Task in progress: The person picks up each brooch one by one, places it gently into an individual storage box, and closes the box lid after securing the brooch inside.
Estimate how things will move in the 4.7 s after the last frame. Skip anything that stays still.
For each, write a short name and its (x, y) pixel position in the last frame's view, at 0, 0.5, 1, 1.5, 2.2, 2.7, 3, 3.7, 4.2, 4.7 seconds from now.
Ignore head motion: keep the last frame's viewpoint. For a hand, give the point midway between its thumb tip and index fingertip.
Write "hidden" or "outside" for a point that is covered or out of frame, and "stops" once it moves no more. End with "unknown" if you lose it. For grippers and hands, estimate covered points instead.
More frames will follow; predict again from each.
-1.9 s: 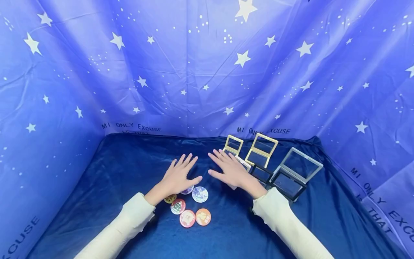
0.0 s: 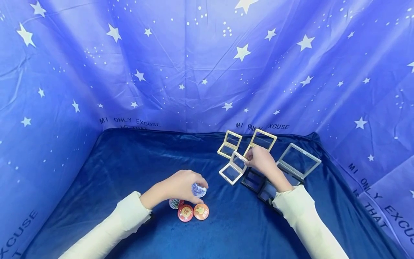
small white display box: (234, 168) (233, 166) (229, 164) (220, 162) (215, 162) (215, 159) (215, 156) stops
round orange brooch: (201, 212) (201, 212) (202, 211) (202, 212) (203, 211) (205, 208) (206, 205) (207, 187) (205, 169) (208, 167)
left hand: (210, 196) (212, 209) (210, 215) (208, 217) (209, 216) (211, 214) (212, 209) (214, 191) (213, 171) (216, 169)
right hand: (251, 162) (250, 162) (244, 157) (233, 154) (224, 155) stops

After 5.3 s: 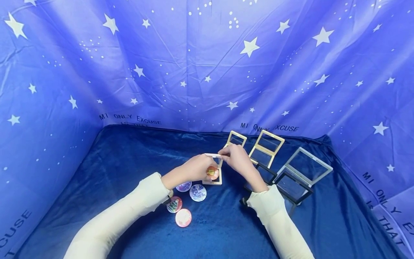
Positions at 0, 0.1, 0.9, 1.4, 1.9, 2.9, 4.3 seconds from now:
left hand: (220, 175) (221, 175) (220, 177) (220, 176) (220, 177) (220, 177) (212, 156)

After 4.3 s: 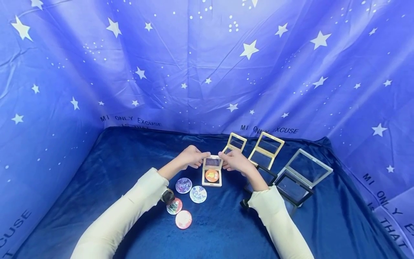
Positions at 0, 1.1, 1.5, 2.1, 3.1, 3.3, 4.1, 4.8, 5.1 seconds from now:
left hand: (213, 157) (213, 159) (213, 160) (213, 163) (213, 170) (213, 172) (212, 179) stops
right hand: (225, 158) (224, 160) (225, 160) (224, 163) (222, 170) (223, 171) (224, 177) stops

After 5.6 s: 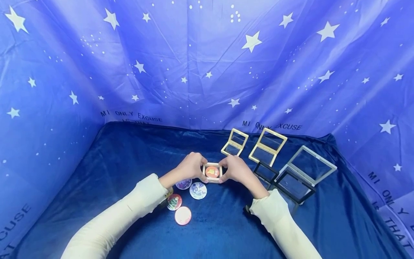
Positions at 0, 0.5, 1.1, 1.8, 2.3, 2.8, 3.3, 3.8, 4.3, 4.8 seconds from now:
small white display box: (212, 173) (212, 172) (212, 173) (212, 173) (212, 173) (213, 174) (213, 173) (212, 172) (207, 168) (188, 158)
round orange brooch: (212, 172) (212, 172) (212, 172) (212, 172) (212, 172) (213, 173) (213, 173) (212, 172) (207, 167) (188, 157)
left hand: (212, 177) (212, 177) (212, 178) (211, 168) (207, 172) (210, 173) (208, 172) (209, 173) (204, 169) (186, 159)
right hand: (224, 175) (223, 174) (223, 176) (223, 175) (224, 176) (238, 157) (265, 158) (275, 169) (271, 167) (271, 166)

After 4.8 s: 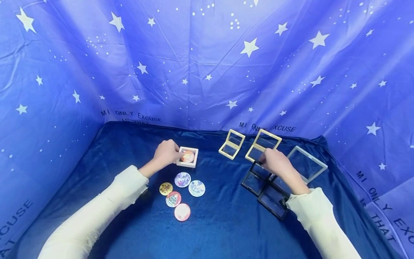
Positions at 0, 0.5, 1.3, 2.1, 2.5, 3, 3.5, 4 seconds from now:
small white display box: (187, 157) (166, 151) (145, 151) (133, 153) (131, 155) stops
round orange brooch: (188, 156) (167, 151) (145, 150) (133, 152) (131, 154) stops
small black display box: (257, 178) (254, 173) (237, 160) (220, 165) (217, 168) stops
left hand: (185, 158) (164, 149) (143, 148) (130, 149) (127, 151) stops
right hand: (266, 165) (264, 160) (246, 148) (227, 152) (222, 154) (219, 156) stops

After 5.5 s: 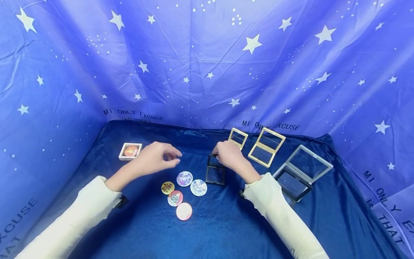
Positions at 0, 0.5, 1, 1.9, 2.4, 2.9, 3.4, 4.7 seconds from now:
round pink brooch: (184, 212) (184, 212) (185, 211) (185, 210) (187, 211) (188, 210) (190, 209) (212, 170)
left hand: (185, 160) (193, 203) (191, 213) (189, 214) (190, 214) (192, 214) (195, 214) (219, 173)

